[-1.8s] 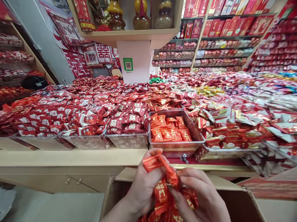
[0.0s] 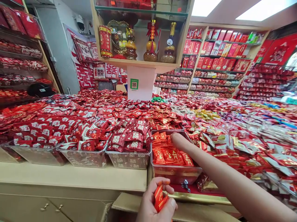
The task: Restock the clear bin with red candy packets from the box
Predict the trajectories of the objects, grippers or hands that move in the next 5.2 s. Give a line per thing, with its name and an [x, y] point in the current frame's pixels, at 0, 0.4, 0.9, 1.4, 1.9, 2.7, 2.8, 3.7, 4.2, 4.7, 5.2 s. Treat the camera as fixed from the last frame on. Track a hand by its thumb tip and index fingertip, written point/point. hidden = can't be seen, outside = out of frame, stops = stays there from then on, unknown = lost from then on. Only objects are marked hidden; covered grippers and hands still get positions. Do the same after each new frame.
red candy packet with gold lettering: [161, 202] [161, 209] [165, 199] [176, 189] [191, 157] [170, 136] [170, 137] [164, 141] hidden hidden hidden
red candy packet with gold lettering: [158, 193] [147, 185] [146, 181] [154, 186] [151, 188] [153, 186] [154, 187] [155, 188] [172, 141] [171, 138] [171, 138]
left hand: [177, 197]/[169, 184] [158, 176]/[154, 169] [151, 173]/[151, 164] [173, 187]/[163, 171] [161, 175]/[157, 168] [164, 184]/[161, 174] [164, 184]/[161, 175] [143, 171]/[154, 162] [154, 172]/[158, 167] [167, 186]/[166, 177] [168, 184]/[168, 178]
right hand: [169, 142]/[171, 142] [171, 137]/[172, 140] [165, 197]/[166, 195] [178, 198]/[175, 187] [194, 166]/[198, 151] [170, 137]/[172, 136] [170, 137]/[173, 139] [155, 206]/[152, 197] [172, 144]/[175, 147] [158, 151]/[164, 156] [186, 155]/[180, 157]

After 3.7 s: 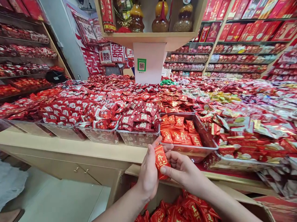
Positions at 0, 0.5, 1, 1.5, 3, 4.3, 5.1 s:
red candy packet with gold lettering: [161, 161] [180, 122] [178, 119] [178, 119] hidden hidden hidden
left hand: [150, 146]/[160, 139] [160, 147]/[164, 144] [172, 160]/[172, 153] [174, 158]/[174, 154] [198, 146]/[194, 147] [206, 143]/[196, 145] [201, 148]/[195, 150]
right hand: [160, 173]/[158, 167] [180, 124]/[183, 128] [165, 131]/[171, 136] [194, 136]/[187, 137] [212, 148]/[205, 146] [209, 137]/[205, 138] [168, 114]/[170, 113]

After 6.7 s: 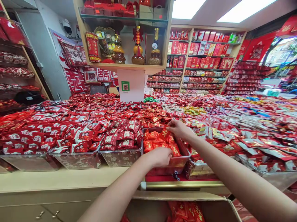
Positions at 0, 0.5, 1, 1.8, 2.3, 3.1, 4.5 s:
left hand: [174, 156]/[172, 160] [158, 155]/[159, 155] [158, 156]/[161, 157] [163, 153]/[168, 152] [165, 154]/[162, 156] [164, 156]/[162, 158] [160, 158]/[160, 159]
right hand: [165, 128]/[166, 128] [174, 142]/[176, 143] [175, 149]/[173, 151] [178, 152]/[171, 152] [182, 155]/[180, 159] [182, 153]/[179, 158] [172, 153]/[170, 153]

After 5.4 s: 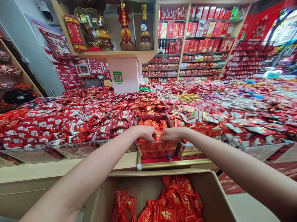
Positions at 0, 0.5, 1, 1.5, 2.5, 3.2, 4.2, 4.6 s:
red candy packet with gold lettering: hidden hidden hidden hidden hidden hidden [153, 154] [156, 133]
left hand: [151, 141]/[155, 142] [145, 131]/[151, 131] [139, 136]/[140, 139] [141, 137]/[139, 139] [145, 138]/[143, 142] [153, 152]/[159, 149] [153, 152]/[150, 142] [151, 134]/[148, 127]
right hand: [162, 139]/[167, 144] [164, 130]/[164, 132] [146, 133]/[144, 131] [152, 135]/[152, 138] unknown

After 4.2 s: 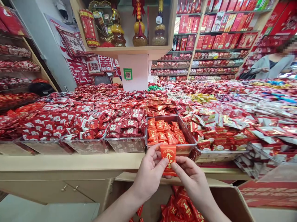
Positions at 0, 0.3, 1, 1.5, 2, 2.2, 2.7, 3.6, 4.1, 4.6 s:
red candy packet with gold lettering: [168, 159] [172, 136] [166, 127] stops
red candy packet with gold lettering: hidden hidden hidden hidden hidden hidden hidden [180, 155] [171, 162] [168, 163]
left hand: [170, 157]/[165, 145] [166, 137]/[162, 128] [166, 130]/[166, 126] [165, 130]/[169, 126] [153, 188]/[159, 186] [153, 188]/[157, 183] [151, 193]/[158, 190] [177, 151]/[175, 146] [171, 155]/[164, 139] [168, 153]/[162, 144]
right hand: [173, 166]/[171, 161] [177, 140]/[179, 139] [167, 123]/[169, 122] [174, 124]/[173, 125] [205, 207]/[196, 207] [201, 207]/[194, 196] [196, 196]/[188, 190] [189, 159]/[185, 153] [178, 163]/[176, 158] [177, 177]/[172, 170]

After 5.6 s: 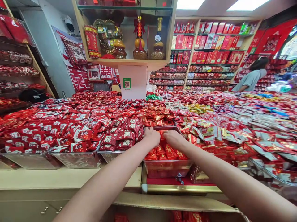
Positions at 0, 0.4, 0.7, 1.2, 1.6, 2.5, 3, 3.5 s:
right hand: [167, 137]/[166, 140] [167, 138]/[166, 139] [164, 138]/[166, 137] [166, 139]/[165, 136] [165, 139]/[165, 135] [164, 137]/[164, 132] [181, 134]/[179, 134] [225, 199]/[220, 196]

